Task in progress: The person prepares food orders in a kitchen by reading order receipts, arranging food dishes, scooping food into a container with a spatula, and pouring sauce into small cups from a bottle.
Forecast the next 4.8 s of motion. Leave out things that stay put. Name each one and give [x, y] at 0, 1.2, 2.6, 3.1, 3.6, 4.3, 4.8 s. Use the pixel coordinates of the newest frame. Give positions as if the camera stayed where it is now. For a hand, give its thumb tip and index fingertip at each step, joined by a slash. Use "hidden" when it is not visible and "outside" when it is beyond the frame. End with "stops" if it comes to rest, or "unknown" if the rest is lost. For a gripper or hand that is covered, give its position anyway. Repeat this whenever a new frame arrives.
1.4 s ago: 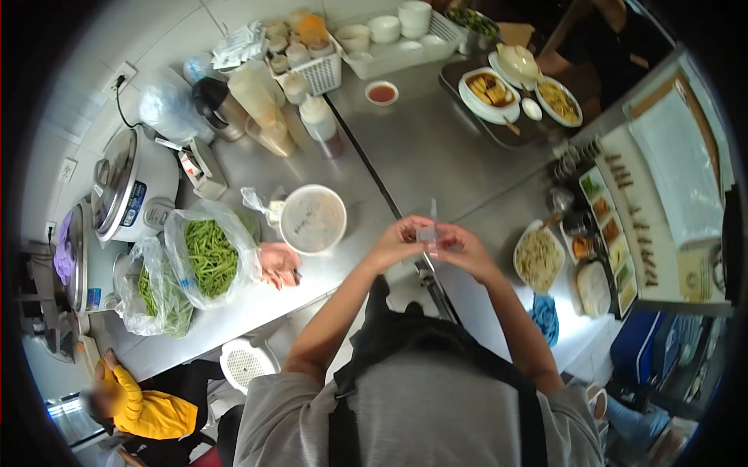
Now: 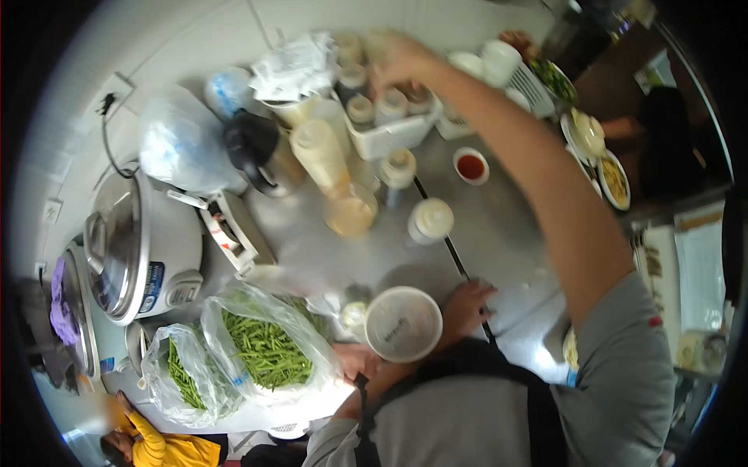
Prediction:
small red sauce squeeze bottle: [382, 68] [565, 287] [586, 129] [381, 77] hidden hidden hidden
left hand: [492, 313]/[495, 289] [538, 295]/[549, 277] [537, 330]/[548, 314] [507, 324]/[517, 310] [532, 323]/[531, 305] [526, 309]/[548, 288] [528, 308]/[542, 289]
right hand: [385, 91]/[393, 72] [568, 297]/[565, 285] [562, 158]/[568, 117] [375, 93]/[386, 81] [539, 292]/[545, 254] [544, 296]/[551, 275] [544, 289]/[534, 274]

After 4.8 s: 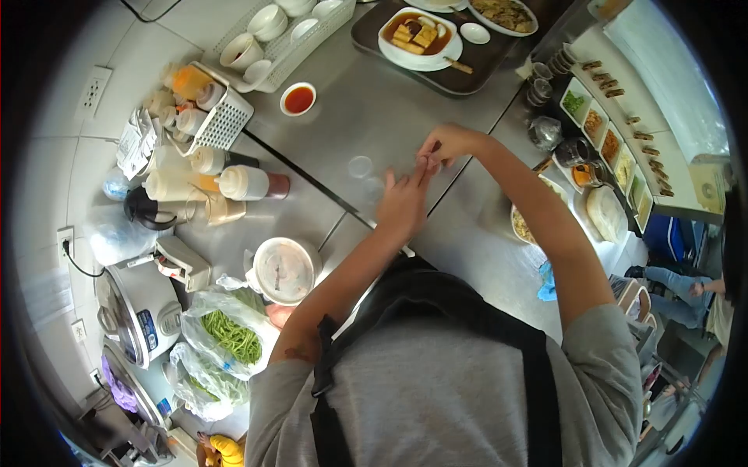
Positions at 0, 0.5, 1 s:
left hand: [417, 199]/[427, 170] [196, 81]/[184, 73] [175, 100]/[173, 100]
right hand: [435, 168]/[418, 158] [437, 141]/[433, 125] [397, 153]/[394, 147]

